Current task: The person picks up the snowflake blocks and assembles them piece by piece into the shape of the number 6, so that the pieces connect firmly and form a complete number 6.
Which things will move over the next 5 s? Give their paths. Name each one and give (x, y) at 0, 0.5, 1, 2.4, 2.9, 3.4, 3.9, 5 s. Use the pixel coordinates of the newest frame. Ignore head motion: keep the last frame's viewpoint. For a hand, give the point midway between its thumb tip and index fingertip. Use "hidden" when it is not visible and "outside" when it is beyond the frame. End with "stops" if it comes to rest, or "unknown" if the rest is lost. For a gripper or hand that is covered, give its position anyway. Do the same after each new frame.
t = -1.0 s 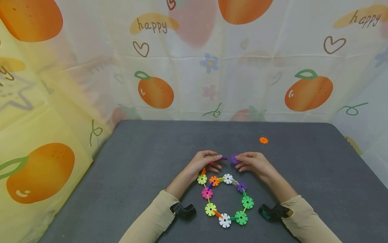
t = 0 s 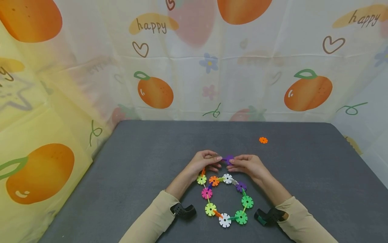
multicolored snowflake block assembly: (227, 180) (227, 178) (227, 179) (224, 180) (222, 179) (223, 177) (223, 178) (239, 170)
purple snowflake block: (229, 159) (228, 159) (231, 165) (226, 166) (222, 161) (221, 157) (223, 159) (239, 151)
orange snowflake block: (263, 140) (263, 140) (263, 140) (250, 149) (232, 166) (230, 162) (229, 162) (245, 155)
right hand: (227, 161) (226, 158) (246, 145) (248, 147) (229, 164) (227, 161) (226, 164) (240, 156)

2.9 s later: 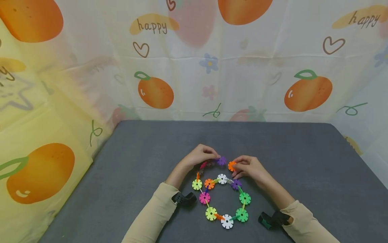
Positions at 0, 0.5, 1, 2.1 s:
multicolored snowflake block assembly: (222, 180) (223, 177) (223, 178) (239, 170)
purple snowflake block: (222, 161) (221, 157) (223, 159) (239, 151)
orange snowflake block: (232, 166) (230, 162) (230, 162) (245, 155)
right hand: (229, 164) (227, 161) (226, 164) (240, 156)

